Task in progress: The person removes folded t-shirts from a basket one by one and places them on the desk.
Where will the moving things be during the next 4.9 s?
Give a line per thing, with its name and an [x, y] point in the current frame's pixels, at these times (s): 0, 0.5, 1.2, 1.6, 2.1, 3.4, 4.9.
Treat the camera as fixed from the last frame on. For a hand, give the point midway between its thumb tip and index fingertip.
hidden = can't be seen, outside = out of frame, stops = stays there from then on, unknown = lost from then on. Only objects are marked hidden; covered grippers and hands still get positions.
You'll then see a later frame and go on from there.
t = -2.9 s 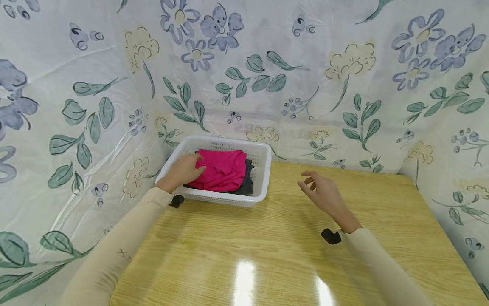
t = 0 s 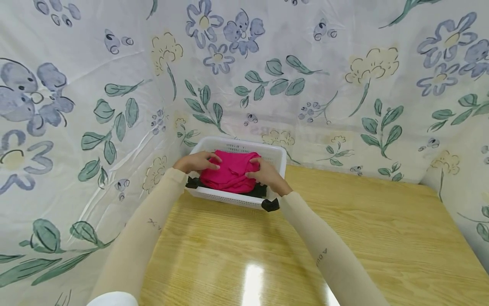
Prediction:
folded pink t-shirt: [231, 172] [230, 172] [231, 172] [231, 172] [234, 167] [265, 160] [315, 172]
left hand: [209, 165] [210, 168] [210, 167] [208, 167] [209, 163] [236, 156] [286, 168]
right hand: [236, 168] [233, 166] [231, 169] [231, 172] [235, 170] [265, 162] [315, 175]

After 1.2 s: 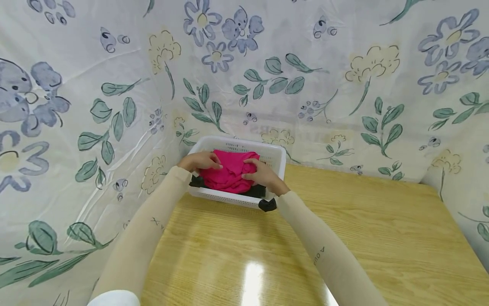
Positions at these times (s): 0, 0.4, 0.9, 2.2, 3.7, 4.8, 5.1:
folded pink t-shirt: [230, 172] [230, 172] [233, 166] [264, 159] [314, 171] [321, 183] [320, 186]
left hand: [209, 167] [207, 167] [208, 162] [235, 155] [285, 167] [293, 178] [293, 181]
right hand: [231, 169] [230, 171] [234, 169] [264, 162] [315, 174] [319, 184] [317, 185]

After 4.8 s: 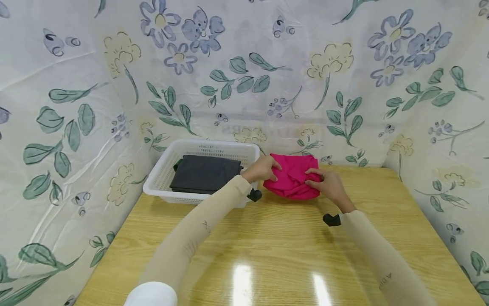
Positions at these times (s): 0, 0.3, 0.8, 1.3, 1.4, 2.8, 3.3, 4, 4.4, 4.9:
left hand: [267, 174] [267, 177] [265, 180] [261, 185] [261, 186] [260, 166] [243, 164] [214, 162] [198, 159] [184, 158]
right hand: [292, 178] [290, 180] [289, 181] [290, 182] [290, 182] [282, 169] [264, 167] [238, 167] [224, 169] [216, 172]

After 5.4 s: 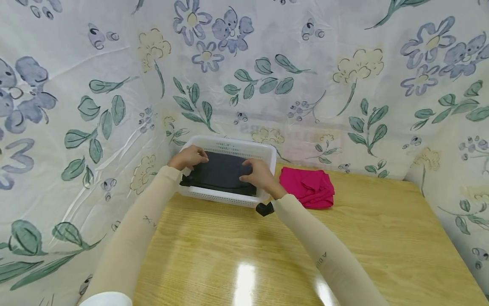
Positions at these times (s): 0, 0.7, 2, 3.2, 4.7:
folded dark gray t-shirt: [222, 173] [221, 172] [222, 170] [225, 168] [250, 161]
left hand: [197, 159] [195, 165] [198, 163] [200, 160] [218, 155]
right hand: [229, 171] [228, 174] [225, 169] [228, 163] [256, 157]

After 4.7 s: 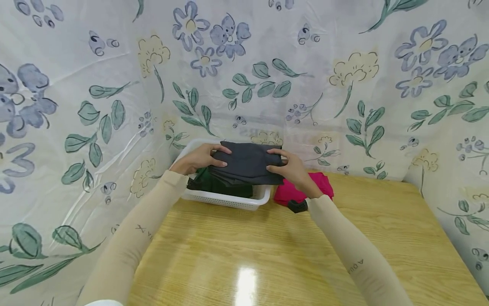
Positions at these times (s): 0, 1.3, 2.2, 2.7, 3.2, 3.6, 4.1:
folded dark gray t-shirt: [248, 163] [284, 168] [305, 172] [315, 174] [329, 178] [338, 182] [350, 185]
left hand: [217, 158] [251, 163] [271, 167] [281, 169] [293, 173] [302, 176] [314, 179]
right hand: [255, 160] [291, 165] [313, 170] [324, 172] [337, 177] [346, 180] [358, 185]

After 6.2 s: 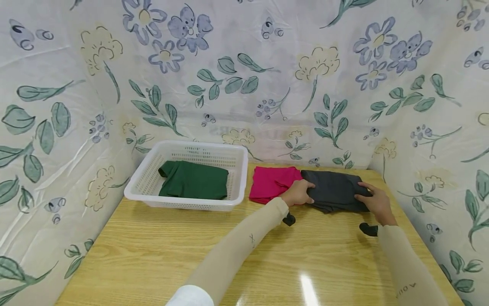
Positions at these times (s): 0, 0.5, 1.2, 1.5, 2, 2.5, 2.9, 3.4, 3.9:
left hand: [301, 192] [299, 195] [290, 184] [282, 179] [261, 172] [234, 168] [221, 165] [200, 159] [185, 157]
right hand: [343, 187] [344, 187] [329, 174] [315, 171] [291, 169] [270, 168] [252, 167] [227, 167] [210, 173]

